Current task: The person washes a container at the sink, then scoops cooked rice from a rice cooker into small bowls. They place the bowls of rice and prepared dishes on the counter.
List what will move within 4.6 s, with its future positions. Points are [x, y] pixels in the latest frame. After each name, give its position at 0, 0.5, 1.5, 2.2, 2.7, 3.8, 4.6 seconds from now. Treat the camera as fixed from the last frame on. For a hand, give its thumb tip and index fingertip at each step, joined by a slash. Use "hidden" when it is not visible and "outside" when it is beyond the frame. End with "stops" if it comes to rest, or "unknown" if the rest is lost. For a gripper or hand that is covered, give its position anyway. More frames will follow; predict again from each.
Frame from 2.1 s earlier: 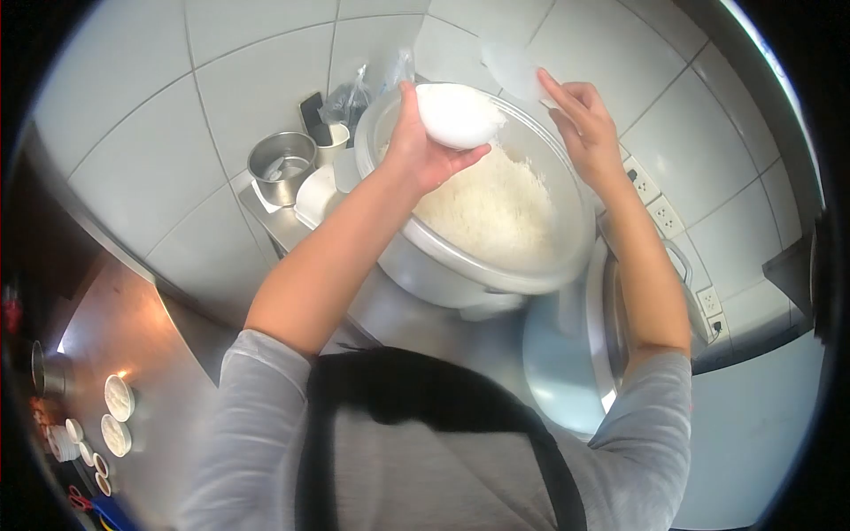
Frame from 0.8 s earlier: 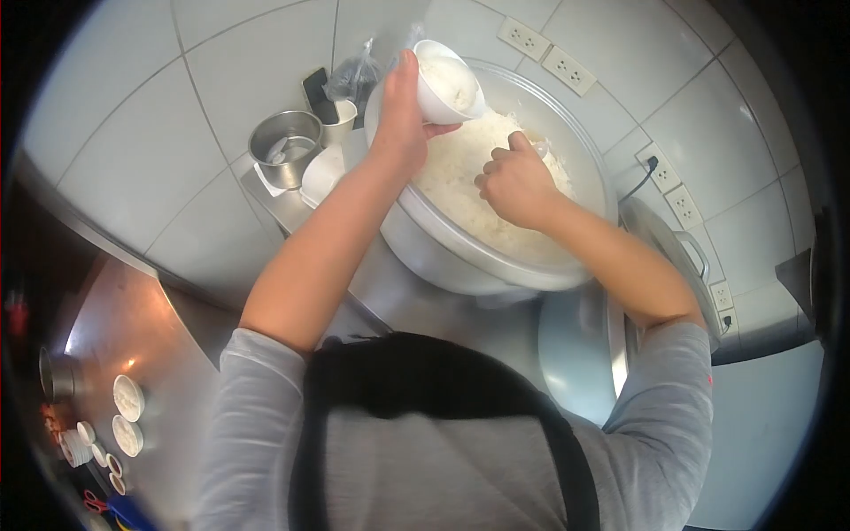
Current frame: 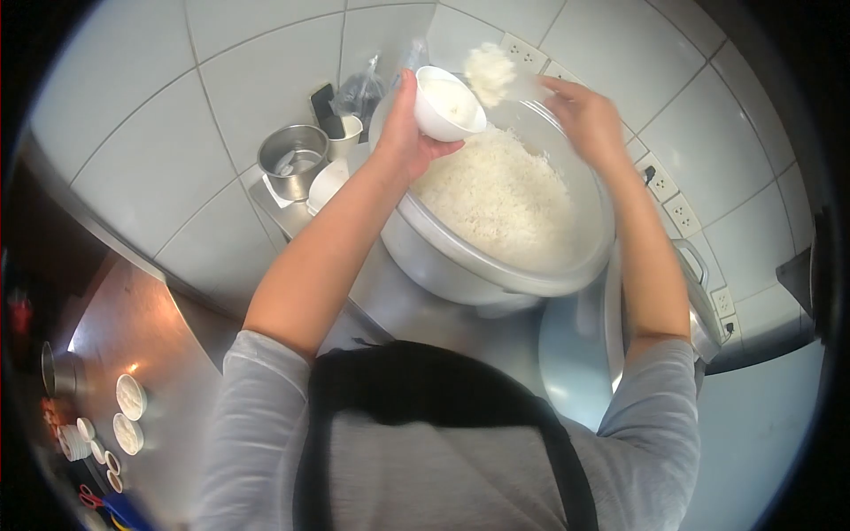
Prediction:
white rice bowl: [448, 105] [451, 105] [460, 107] [447, 103] [448, 105] [433, 101] [197, 229]
translucent plastic rice paddle: [507, 80] [475, 101] [485, 107] [520, 75] [466, 108] [496, 101] hidden
left hand: [401, 70]/[443, 85] [411, 71]/[444, 86] [427, 80]/[449, 75] [394, 69]/[464, 84] [398, 72]/[459, 83] [382, 69]/[454, 84] [140, 270]/[174, 224]
right hand: [551, 102]/[543, 82] [533, 130]/[500, 103] [547, 131]/[519, 105] [546, 114]/[541, 77] [528, 143]/[508, 114] [573, 120]/[547, 107] [567, 83]/[565, 58]

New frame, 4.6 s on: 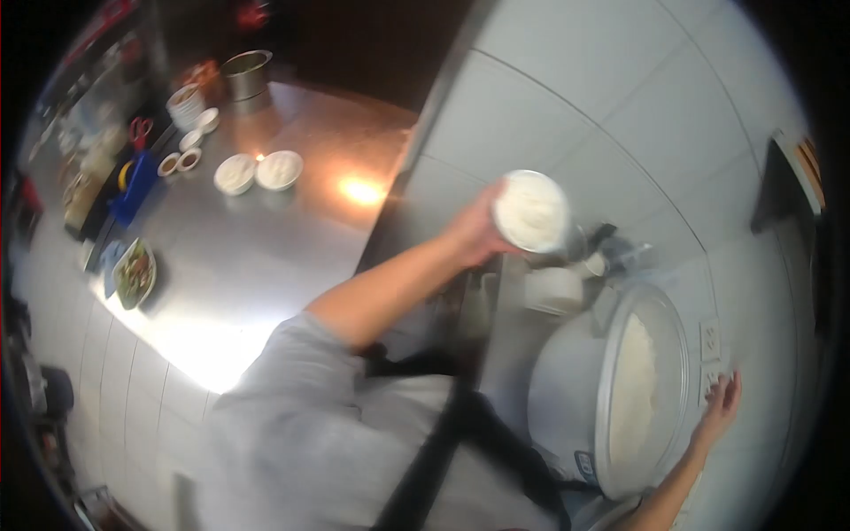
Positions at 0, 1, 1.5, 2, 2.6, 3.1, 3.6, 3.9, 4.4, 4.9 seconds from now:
white rice bowl: [531, 211] [253, 185] stops
translucent plastic rice paddle: hidden hidden [643, 236] [665, 241] [611, 230] [564, 245] [564, 245] [564, 245] [564, 245] hidden
steel rice cooker lid: outside outside outside outside outside outside outside outside [645, 397] [661, 370]
left hand: [498, 175]/[530, 190] [276, 216]/[262, 212] [285, 219]/[283, 216] [233, 216]/[232, 216] [249, 171]/[246, 170] [272, 145]/[273, 139] [390, 345]/[405, 347] [365, 367]/[371, 352] [367, 366]/[374, 350] [343, 403]/[347, 389]
right hand: [724, 383]/[734, 369] [710, 320]/[712, 304] [678, 278]/[672, 256] [692, 285]/[689, 265] [640, 241]/[632, 227] [722, 305]/[724, 290] outside outside [693, 396]/[705, 377] [692, 378]/[704, 359]

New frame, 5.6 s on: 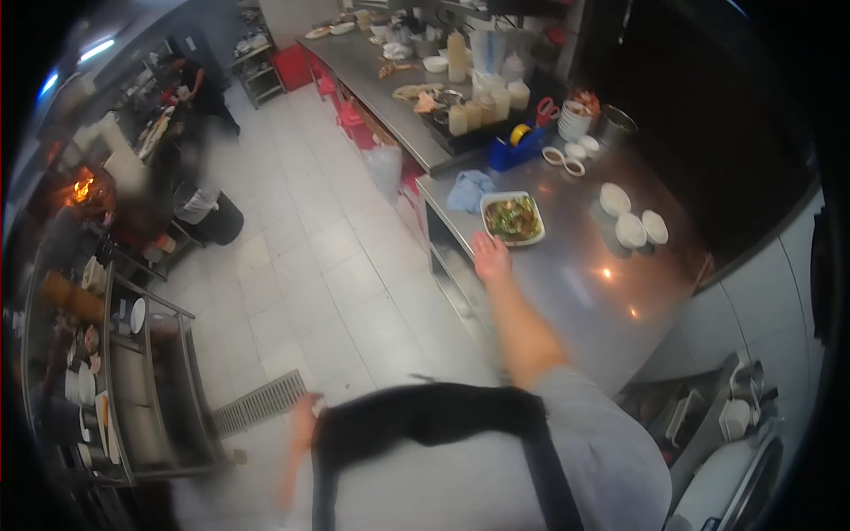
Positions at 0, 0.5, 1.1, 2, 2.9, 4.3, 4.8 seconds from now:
square white dish of stir-fried vegetables: [513, 219] [550, 216] [588, 213] stops
left hand: [326, 407]/[321, 398] [343, 348]/[341, 339] [316, 264]/[313, 258] [323, 184]/[316, 177] [341, 99]/[343, 102] [337, 84]/[337, 81] [374, 68]/[380, 63]
right hand: [497, 235]/[484, 233] [540, 233]/[535, 230] [579, 249]/[584, 252] [395, 137]/[393, 133] [351, 92]/[357, 79] [344, 74]/[344, 67] [396, 68]/[396, 56]

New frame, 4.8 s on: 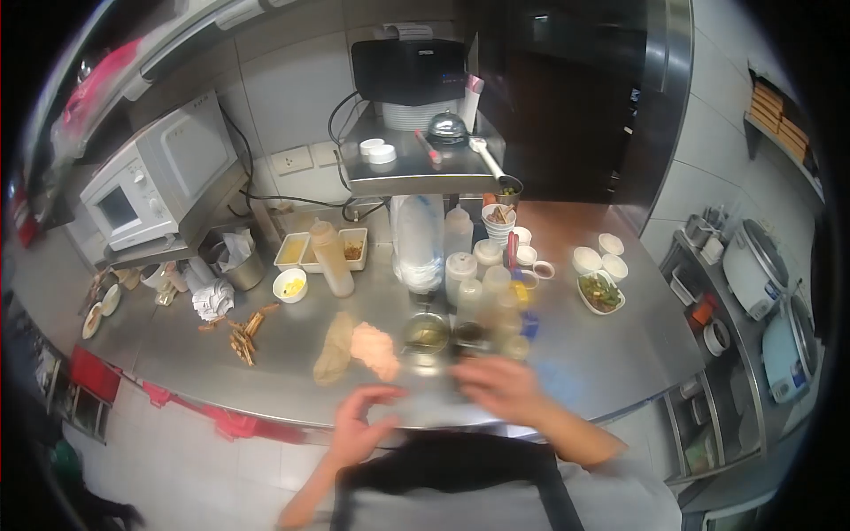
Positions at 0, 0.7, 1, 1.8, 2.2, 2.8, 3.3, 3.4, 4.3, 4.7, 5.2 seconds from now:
wooden clothespin: hidden [630, 267] [600, 254] [617, 264] hidden hidden hidden [619, 280] stops
left hand: [395, 414]/[390, 397] [417, 368]/[415, 363] [395, 369]/[392, 366] [364, 366]/[362, 362] [343, 330]/[341, 328] [415, 32]/[392, 27] [404, 34]/[395, 6] [402, 35]/[391, 1] [265, 142]/[255, 125] [425, 271]/[419, 262] [593, 199]/[590, 193]
right hand: [470, 388]/[456, 370] [641, 271]/[645, 264] [608, 254]/[611, 253] [618, 250]/[626, 246] [551, 133]/[552, 126] [622, 227]/[621, 220] [638, 253]/[637, 250] [637, 253]/[635, 250] [662, 279]/[660, 271] [642, 334]/[644, 326] [690, 451]/[694, 443]

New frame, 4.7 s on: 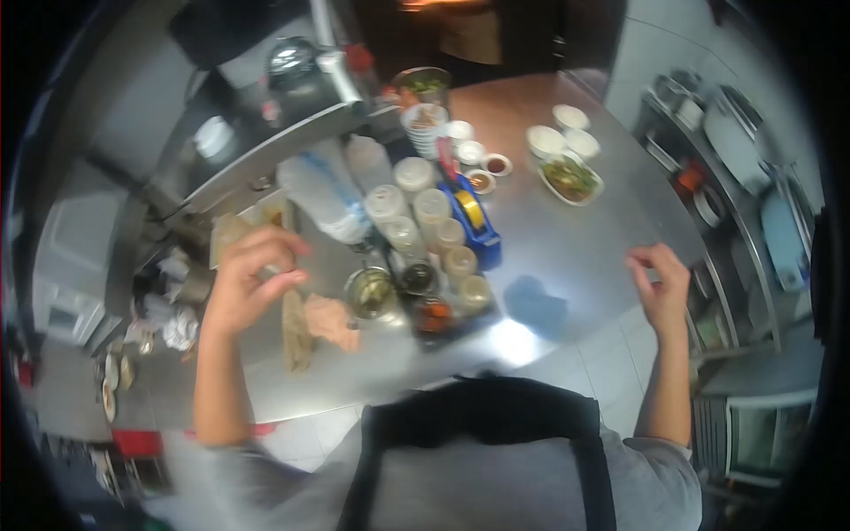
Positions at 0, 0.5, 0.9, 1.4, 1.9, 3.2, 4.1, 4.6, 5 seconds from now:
white bowl of clothespins: [425, 118] [425, 118] [425, 115] [424, 111] [466, 125] [446, 166] stops
white rice bowl: hidden hidden hidden hidden [454, 107] [401, 130] [782, 187] [748, 155] [742, 131]
left hand: [302, 272]/[290, 266] [530, 79]/[523, 70] [453, 108]/[446, 105] [434, 121]/[423, 114] [480, 129]/[474, 123] [384, 126]/[374, 138] [773, 205]/[776, 192] [730, 148]/[735, 151] [741, 150]/[728, 127]
right hand: [633, 262]/[635, 252] [702, 369]/[706, 359] [704, 379]/[706, 372] [705, 376]/[705, 372] [705, 341]/[704, 343] [716, 342]/[716, 341] [779, 214]/[778, 205] [764, 127]/[762, 113] [770, 113]/[769, 104]

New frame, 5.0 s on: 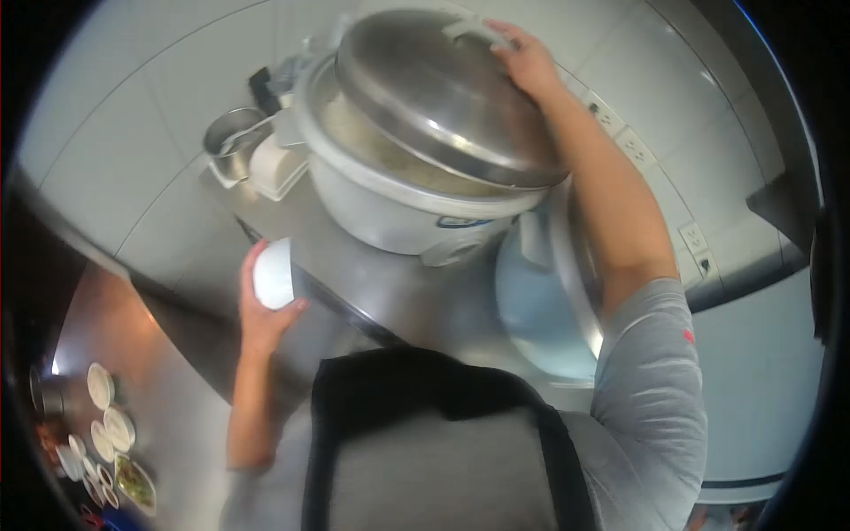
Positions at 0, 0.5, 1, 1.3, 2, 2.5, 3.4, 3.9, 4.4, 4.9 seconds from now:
translucent plastic rice paddle: [243, 134] [243, 134] [243, 134] [243, 134] [220, 128] hidden hidden [469, 109] [481, 120] [449, 125]
steel rice cooker lid: [449, 96] [634, 217] [630, 215] [494, 103] stops
white rice bowl: [275, 273] [266, 282] [182, 250] [139, 229] [107, 239] [269, 50] [342, 69] [330, 66] [342, 71] [339, 68]
left hand: [310, 304]/[265, 244] [288, 299]/[230, 258] [217, 264]/[175, 237] [173, 243]/[142, 221] [139, 263]/[102, 240] [300, 93]/[280, 23] [369, 92]/[332, 41] [361, 84]/[324, 42] [373, 93]/[325, 42] [372, 89]/[327, 41]
right hand: [494, 47]/[491, 23] [670, 192]/[667, 171] [648, 188]/[644, 164] [387, 31]/[371, 10] [239, 108]/[245, 110] [514, 90]/[517, 96] [468, 147]/[477, 146] [481, 97]/[482, 104] [461, 145]/[463, 152] [418, 157]/[419, 161]

